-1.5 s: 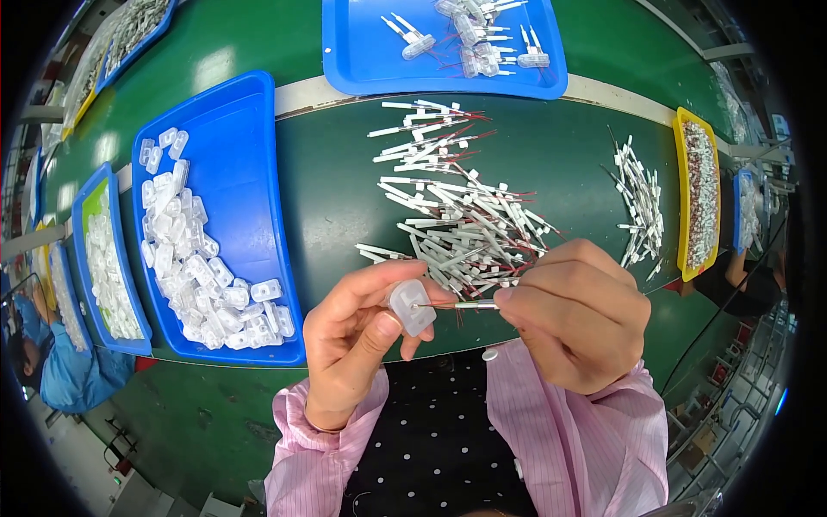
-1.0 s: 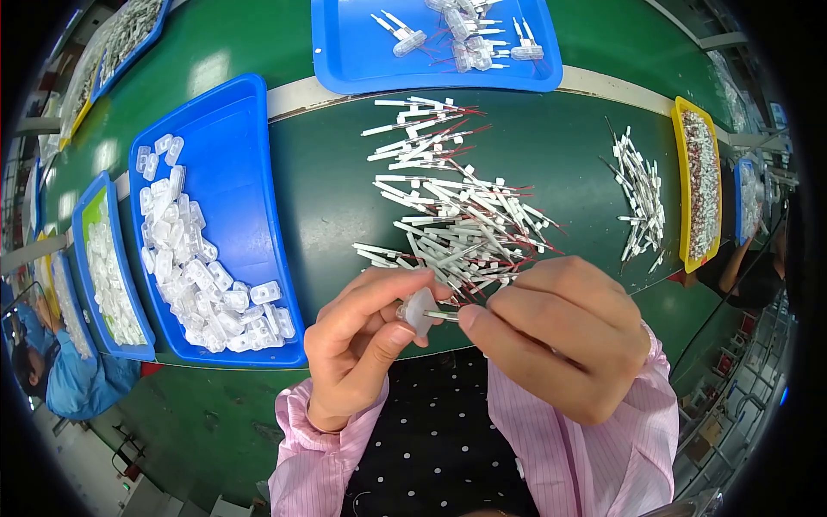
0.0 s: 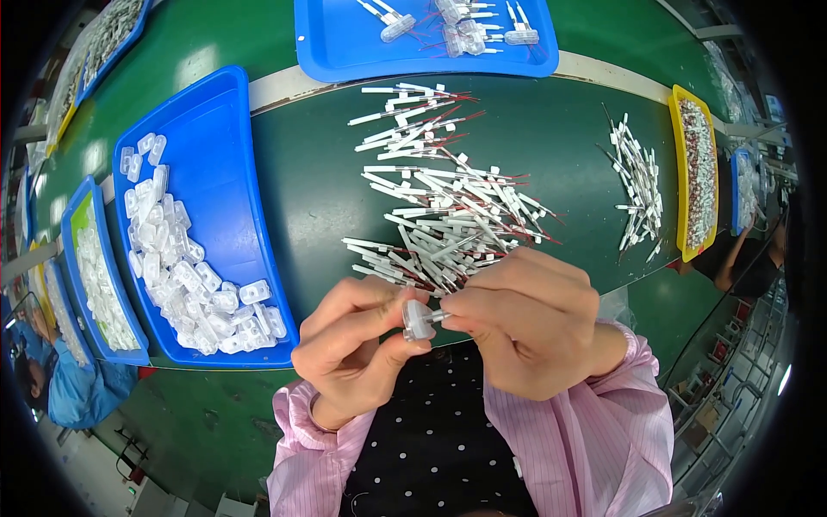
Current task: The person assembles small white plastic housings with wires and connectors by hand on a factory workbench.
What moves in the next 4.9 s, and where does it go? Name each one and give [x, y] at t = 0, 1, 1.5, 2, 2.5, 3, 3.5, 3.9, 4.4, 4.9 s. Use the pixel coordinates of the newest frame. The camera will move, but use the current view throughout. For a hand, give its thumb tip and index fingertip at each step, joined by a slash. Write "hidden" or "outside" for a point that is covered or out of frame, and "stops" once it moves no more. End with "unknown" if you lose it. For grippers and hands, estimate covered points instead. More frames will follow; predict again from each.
translucent white plastic housing: [417, 321] [314, 271] [370, 289] [371, 294] [382, 298] [388, 285] outside outside outside hidden
white sleeved wire component: [441, 315] [347, 258] [413, 319] [436, 309] [454, 305] [447, 298] outside hidden hidden hidden
white sleeved component with red wires: hidden [431, 198] [511, 279] [475, 333] [453, 309] [451, 289] outside hidden hidden hidden
translucent white plastic housing: hidden hidden hidden hidden hidden hidden hidden hidden [250, 266] [412, 290]
white sleeved wire component: hidden hidden hidden hidden hidden hidden hidden hidden [615, 127] [626, 247]
left hand: [433, 335]/[411, 294] [290, 289]/[309, 244] [350, 314]/[373, 252] [360, 322]/[366, 262] [396, 327]/[377, 267] [395, 312]/[377, 258] [183, 257]/[166, 255] [182, 248]/[164, 231] [239, 280]/[227, 225] [378, 307]/[400, 229]
right hand: [472, 315]/[467, 302] [458, 216]/[452, 212] [488, 299]/[496, 263] [454, 334]/[474, 307] [440, 317]/[431, 292] [414, 299]/[423, 286] outside [637, 51]/[626, 57] [623, 124]/[629, 128] [621, 241]/[624, 217]

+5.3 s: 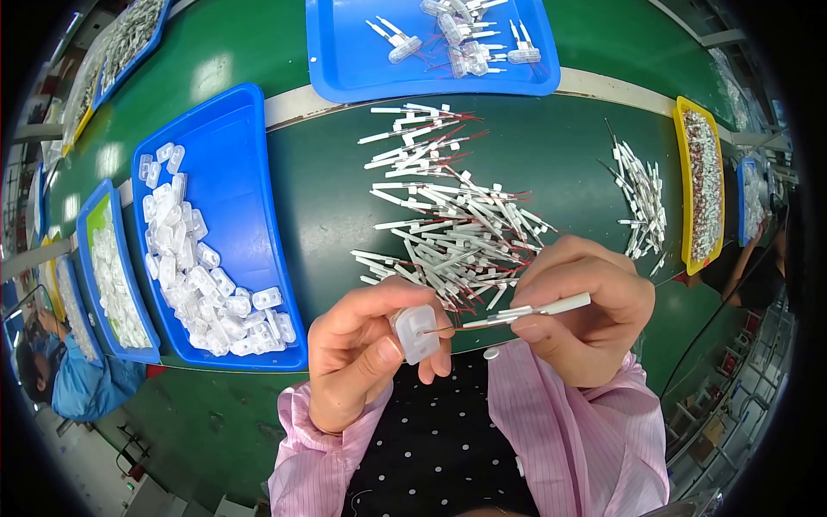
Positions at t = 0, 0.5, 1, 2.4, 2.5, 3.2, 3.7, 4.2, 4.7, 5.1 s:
translucent white plastic housing: [416, 333] [422, 340] [420, 337] [406, 348] [403, 347] [391, 321] [382, 335] [357, 329] [326, 323] [305, 321]
white sleeved wire component: [527, 311] [501, 350] [483, 325] [453, 333] [452, 335] [463, 320] [462, 323] [473, 319] [477, 299] [463, 273]
thin white sleeve tube: hidden hidden hidden hidden hidden [411, 320] [408, 324] [398, 321] [385, 310] [375, 335]
left hand: [390, 344]/[422, 282] [406, 359]/[427, 292] [425, 359]/[422, 308] [395, 322]/[398, 318] [397, 323]/[397, 314] [391, 321]/[389, 294] [415, 356]/[403, 297] [369, 354]/[362, 288] [352, 341]/[330, 284] [316, 328]/[304, 284]
right hand: [511, 323]/[520, 296] [495, 351]/[499, 333] [459, 341]/[463, 326] [449, 332]/[464, 342] [451, 333]/[465, 340] [477, 326]/[475, 317] [483, 331]/[481, 310] [480, 322]/[487, 308] [478, 299]/[477, 293] [481, 287]/[470, 271]

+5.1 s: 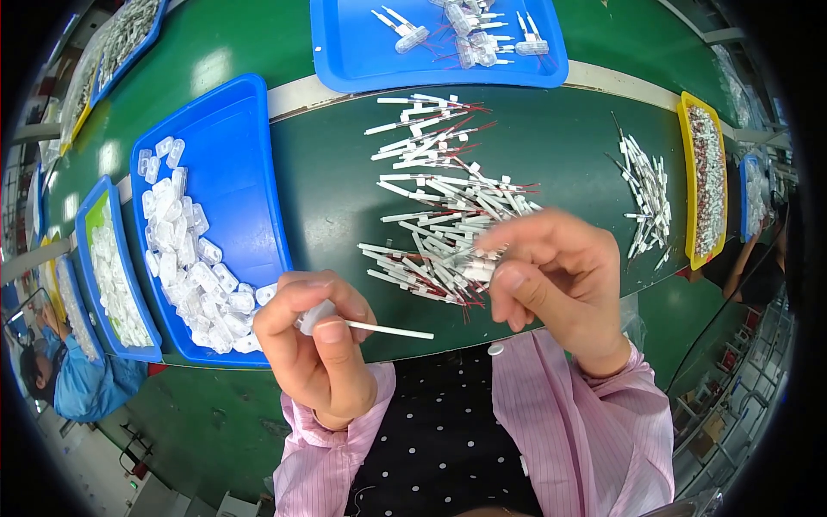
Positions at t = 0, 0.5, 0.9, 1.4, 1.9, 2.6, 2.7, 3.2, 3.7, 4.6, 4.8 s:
translucent white plastic housing: [317, 317] [331, 314] [339, 327] [332, 326] [403, 370] [409, 376] [414, 380] [426, 378] [430, 370] [416, 359] [416, 357]
white sleeved wire component: [481, 266] [476, 284] [472, 298] [467, 316] [444, 303] [429, 340] [434, 345] [440, 339] [446, 330] [443, 326] [443, 323]
thin white sleeve tube: [390, 331] [395, 317] [412, 329] [451, 317] [488, 305] [494, 367] [481, 370] [472, 353] [478, 336] [448, 329] [444, 325]
left hand: [329, 324]/[315, 278] [344, 316]/[324, 285] [363, 324]/[351, 293] [371, 341]/[358, 300] [465, 352]/[443, 324] [423, 316]/[420, 302] [419, 320]/[422, 304] [413, 328]/[429, 300] [434, 325]/[431, 294] [440, 325]/[447, 298] [439, 325]/[443, 297]
right hand: [498, 280]/[488, 263] [445, 322]/[441, 312] [442, 334]/[444, 319] [478, 346]/[472, 339] [512, 284]/[484, 280] [525, 360]/[527, 362] [503, 380]/[513, 379] [506, 363]/[492, 380] [472, 350]/[505, 316] [461, 353]/[472, 311] [446, 359]/[466, 314]

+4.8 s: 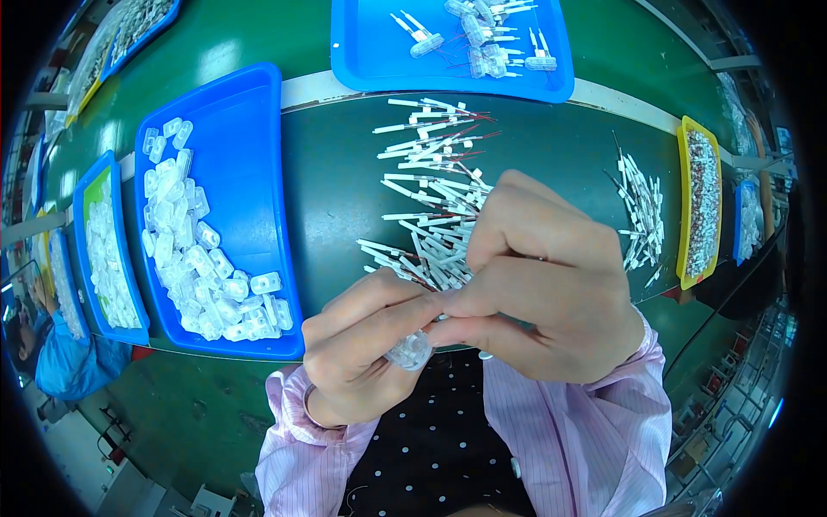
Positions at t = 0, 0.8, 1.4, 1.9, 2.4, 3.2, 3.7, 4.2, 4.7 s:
translucent white plastic housing: [410, 350] [346, 301] [371, 257] [382, 270] [414, 300] [414, 321] stops
white sleeved wire component: [439, 317] [395, 291] [511, 242] [538, 273] [532, 307] [524, 344] [520, 338] [525, 345] [521, 334]
thin white sleeve tube: [442, 317] [372, 249] hidden hidden hidden hidden hidden hidden hidden
left hand: [433, 320]/[440, 292] [400, 295]/[403, 258] [314, 230]/[398, 186] [351, 281]/[392, 220] [375, 313]/[398, 225] [369, 345]/[416, 261] [383, 341]/[416, 257] [372, 335]/[404, 252] [366, 344]/[408, 261]
right hand: [442, 349]/[463, 307] [443, 343]/[437, 252] [517, 258]/[516, 231] [554, 284]/[551, 261] [548, 304]/[549, 280] [552, 340]/[557, 331] [554, 334]/[551, 312] [559, 341]/[561, 324] [555, 335]/[552, 320]

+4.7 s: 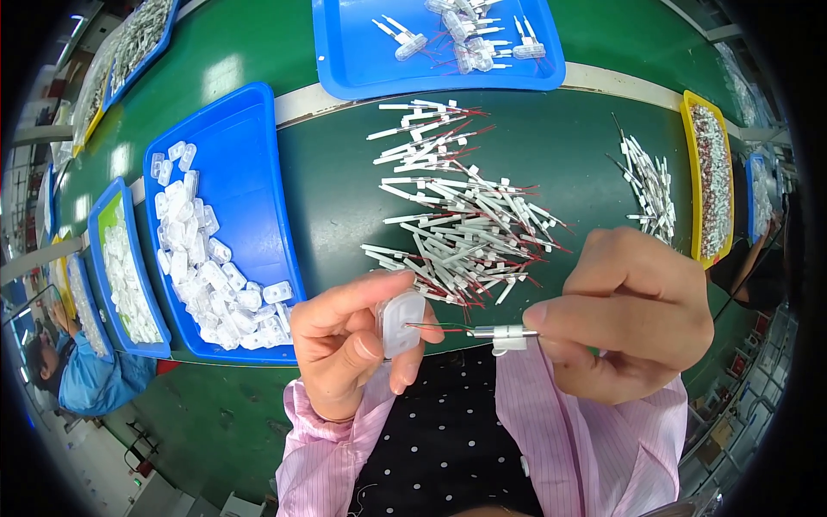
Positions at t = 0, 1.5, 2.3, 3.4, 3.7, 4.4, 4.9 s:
translucent white plastic housing: [401, 323] [399, 313] [415, 318] [354, 275] [388, 293] [381, 301] [387, 303]
white sleeved wire component: [512, 332] [458, 311] [444, 315] [373, 263] [426, 300] [432, 301] [449, 294]
white sleeved component with red wires: hidden hidden hidden [435, 186] [490, 273] [467, 351] [438, 296]
left hand: [360, 346]/[397, 265] [413, 334]/[405, 269] [427, 343]/[417, 301] [311, 305]/[318, 254] [356, 324]/[358, 267] [371, 328]/[362, 266] [381, 327]/[375, 283]
right hand: [550, 332]/[541, 318] [484, 322]/[488, 296] [470, 313]/[465, 301] [435, 213]/[437, 191] [470, 296]/[468, 264] [461, 335]/[462, 324] [440, 307]/[427, 288]

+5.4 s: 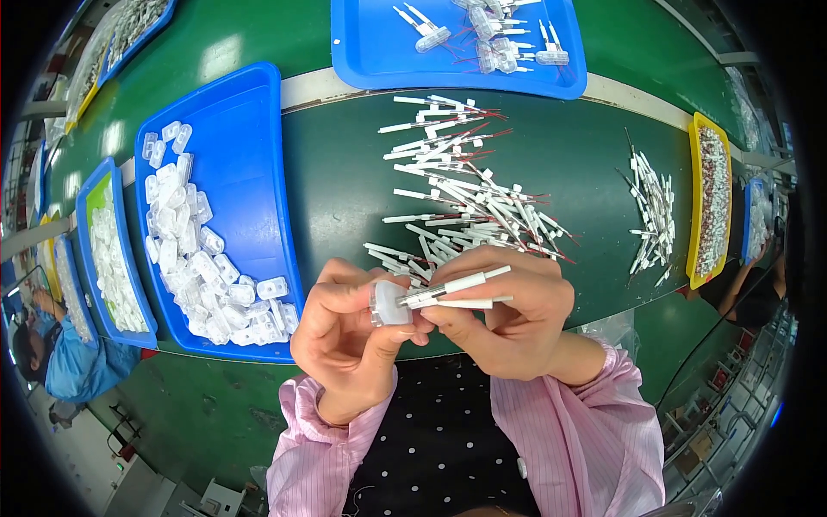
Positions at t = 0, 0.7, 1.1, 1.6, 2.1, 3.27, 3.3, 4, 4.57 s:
translucent white plastic housing: [390, 304] outside outside hidden hidden hidden hidden hidden hidden
white sleeved wire component: [460, 302] outside hidden hidden hidden hidden hidden hidden hidden
white sleeved component with red wires: [459, 284] outside hidden hidden hidden hidden hidden hidden hidden
translucent white plastic housing: hidden hidden hidden [199, 241] [317, 294] [416, 321] [415, 321] [428, 331] [433, 330]
white sleeved wire component: hidden hidden hidden [627, 150] [602, 176] [499, 323] [497, 323] [490, 335] [464, 329]
left hand: [406, 326]/[382, 286] [212, 236]/[198, 252] [214, 254]/[203, 251] [211, 250]/[184, 228] [322, 296]/[305, 273] [386, 338]/[421, 258] [385, 338]/[420, 260] [420, 345]/[435, 287] [441, 353]/[433, 298]
right hand: [434, 314]/[431, 295] outside/[536, 2] [689, 178]/[682, 173] [629, 154]/[635, 151] [603, 199]/[607, 192] [520, 327]/[526, 311] [521, 328]/[525, 313] [523, 342]/[525, 327] [485, 327]/[486, 320]

